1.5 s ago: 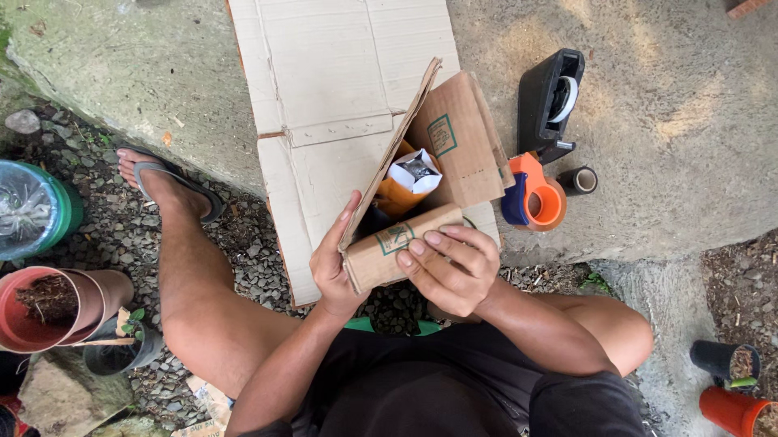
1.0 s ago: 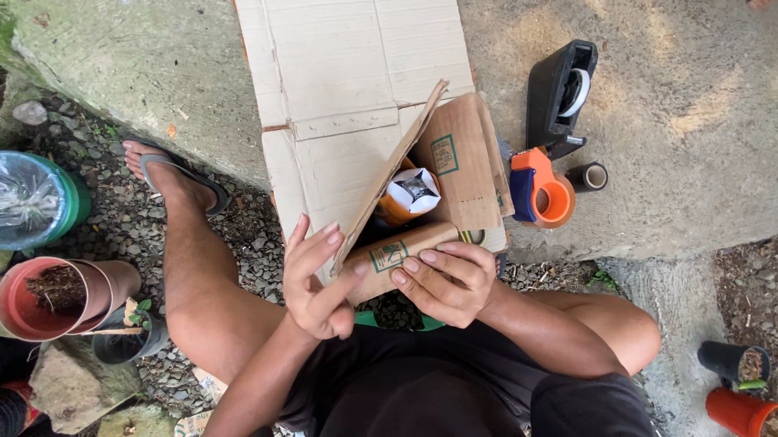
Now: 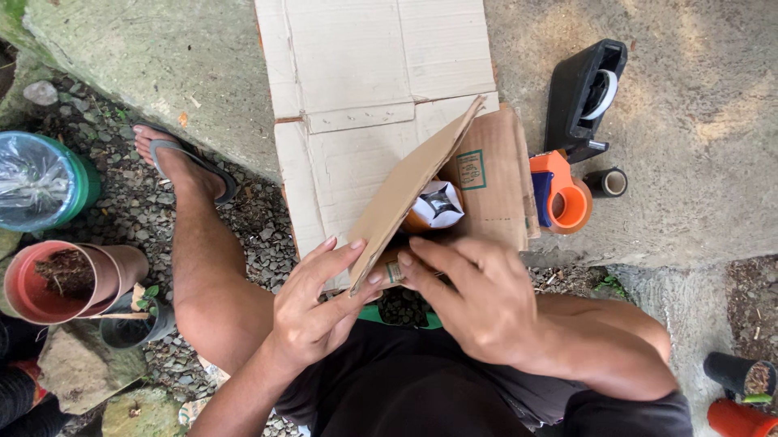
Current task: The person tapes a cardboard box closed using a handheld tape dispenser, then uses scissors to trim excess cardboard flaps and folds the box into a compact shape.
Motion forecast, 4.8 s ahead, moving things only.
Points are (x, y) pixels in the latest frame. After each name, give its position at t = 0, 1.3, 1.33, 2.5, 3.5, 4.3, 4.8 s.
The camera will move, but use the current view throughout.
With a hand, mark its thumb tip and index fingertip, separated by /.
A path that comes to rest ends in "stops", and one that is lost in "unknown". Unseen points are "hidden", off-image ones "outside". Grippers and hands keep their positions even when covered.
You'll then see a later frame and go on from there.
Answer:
left hand: (375, 290)/(374, 281) (376, 292)/(367, 264) (377, 292)/(369, 263) (385, 271)/(381, 251) (382, 269)/(371, 254) (383, 274)/(383, 259) (387, 261)/(390, 248)
right hand: (421, 285)/(410, 260) (444, 276)/(456, 262) (443, 274)/(463, 261) (437, 259)/(425, 238) (473, 272)/(446, 240) (482, 267)/(562, 210) (489, 191)/(488, 159)

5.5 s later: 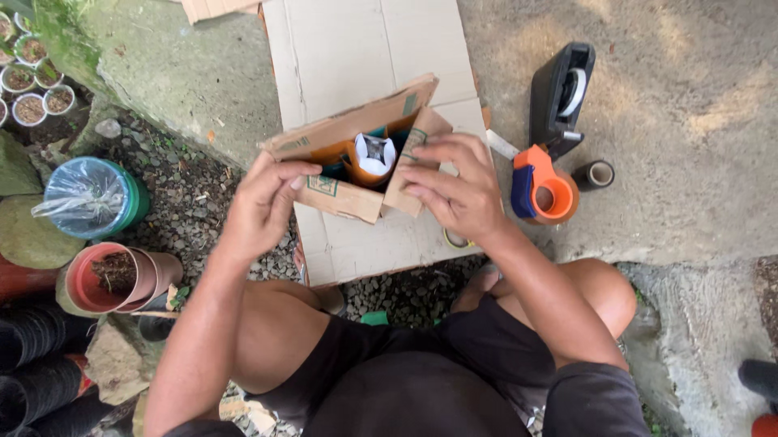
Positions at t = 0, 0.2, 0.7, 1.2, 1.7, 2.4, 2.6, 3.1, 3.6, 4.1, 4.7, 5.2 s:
triangular brown cardboard box: (362, 155) (363, 153) (372, 171) (369, 180) (373, 178) (373, 177) (375, 176) (372, 176) (371, 171) (368, 163) (351, 156) (349, 156)
left hand: (300, 180)/(312, 170) (309, 176)/(315, 171) (319, 203)/(271, 186) (314, 211)/(280, 179) (316, 212)/(283, 173) (321, 210)/(290, 168) (323, 211)/(292, 169) (321, 211)/(288, 169) (322, 204)/(290, 162) (311, 188)/(291, 144) (290, 167)/(242, 133) (365, 212)/(349, 190)
right hand: (407, 189)/(407, 173) (404, 176)/(406, 163) (423, 145)/(425, 132) (428, 155)/(418, 137) (421, 138)/(426, 142) (436, 134)/(436, 135) (432, 133)/(430, 130) (425, 139)/(424, 143) (429, 137)/(427, 141) (419, 158)/(422, 137) (409, 163)/(404, 160) (404, 168)/(406, 159)

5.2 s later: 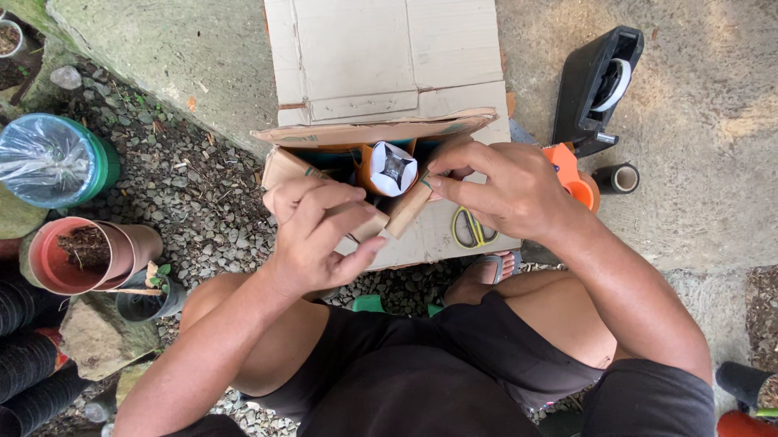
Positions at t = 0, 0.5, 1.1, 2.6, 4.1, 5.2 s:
triangular brown cardboard box: (371, 172) (375, 174) (372, 175) (367, 170) (352, 161) (342, 142)
left hand: (384, 234)/(370, 213) (405, 238)/(382, 223) (400, 233)/(381, 223) (400, 239)/(379, 223) (401, 227)/(370, 184) (400, 216)/(376, 154)
right hand: (436, 191)/(439, 182) (465, 181)/(429, 171) (459, 179)/(432, 174) (440, 144)/(447, 119) (392, 129)/(424, 112) (413, 128)/(405, 104)

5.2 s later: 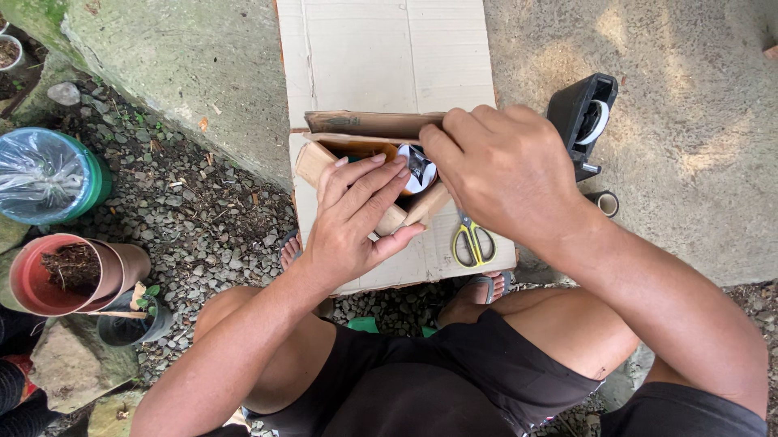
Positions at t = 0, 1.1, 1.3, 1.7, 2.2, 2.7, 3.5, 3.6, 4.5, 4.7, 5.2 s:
triangular brown cardboard box: (377, 164) (403, 185) (402, 184) (401, 185) (406, 191) (404, 197) (400, 193) (394, 197) (414, 213) (415, 220) (413, 233)
left hand: (423, 232)/(407, 175) (422, 238)/(391, 188) (417, 235)/(389, 191) (413, 237)/(387, 190) (426, 271)/(395, 198) (411, 267)/(390, 202) (331, 162)/(341, 140) (331, 168)/(339, 144) (391, 235)/(387, 193) (385, 240)/(387, 193) (377, 252)/(378, 204)
right hand: (443, 154)/(438, 133) (431, 230)/(421, 184) (427, 229)/(418, 185) (431, 231)/(427, 191) (445, 226)/(434, 197) (455, 243)/(446, 216) (399, 244)/(411, 192) (395, 239)/(407, 200) (441, 239)/(411, 217) (460, 230)/(432, 217) (468, 246)/(482, 229)

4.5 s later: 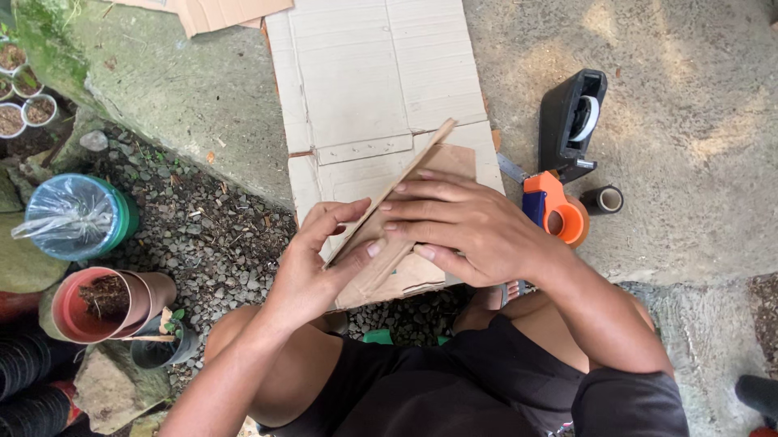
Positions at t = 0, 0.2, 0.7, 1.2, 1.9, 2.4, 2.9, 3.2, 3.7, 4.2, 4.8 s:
triangular brown cardboard box: (395, 225) (396, 231) (398, 244) (398, 246) (410, 256) (425, 270) (425, 269) (424, 272) stops
yellow-handled scissors: hidden hidden (470, 246) (469, 246) (467, 323) (462, 329) (463, 322) (461, 321) (469, 314) (470, 304) (472, 298)
left hand: (376, 248)/(369, 207) (370, 253)/(369, 207) (364, 265)/(361, 219) (362, 269)/(362, 220) (370, 286)/(371, 237) (385, 314)/(387, 263) (389, 316)/(390, 264) (389, 317)/(390, 266) (394, 321)/(397, 266) stops
right hand: (421, 249)/(390, 229) (436, 239)/(409, 228) (471, 251)/(484, 234) (466, 256)/(482, 247) (474, 350)/(462, 348) (454, 353)/(463, 352) (450, 346)/(464, 341) (446, 349)/(466, 337) (455, 326)/(467, 333) (456, 315)/(471, 325) (464, 300)/(468, 320)

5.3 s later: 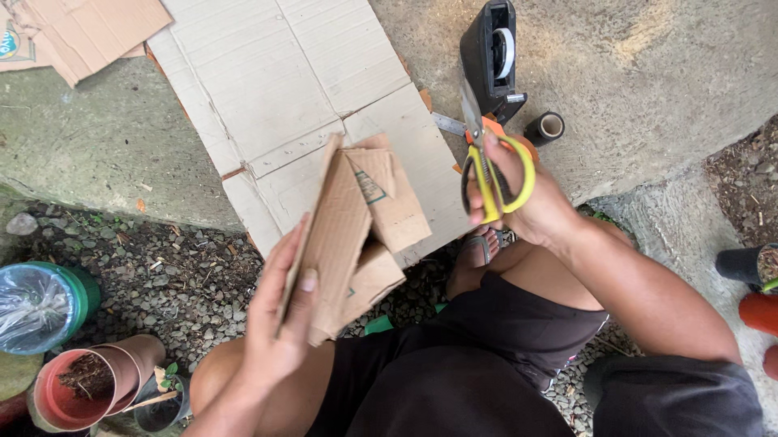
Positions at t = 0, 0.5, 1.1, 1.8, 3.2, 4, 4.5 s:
triangular brown cardboard box: (346, 237) (324, 240) (329, 230) (325, 215) (289, 191) (285, 187) (281, 189)
yellow-handled scissors: (484, 152) (426, 156) (408, 152) (408, 152) (430, 229) (361, 215) (356, 227)
small cardboard offcut: (373, 168) (373, 168) (357, 146) (415, 101) hidden hidden hidden
left hand: (310, 277)/(303, 230) (292, 275)/(278, 235) (298, 266)/(286, 225) (297, 251)/(286, 209) (256, 198)/(245, 177) stops
right hand: (493, 136)/(472, 178) (423, 173)/(442, 166) (364, 165)/(387, 145) (417, 108)/(424, 89) (460, 277)/(455, 248) (328, 225)/(379, 245) (343, 268)/(371, 255)

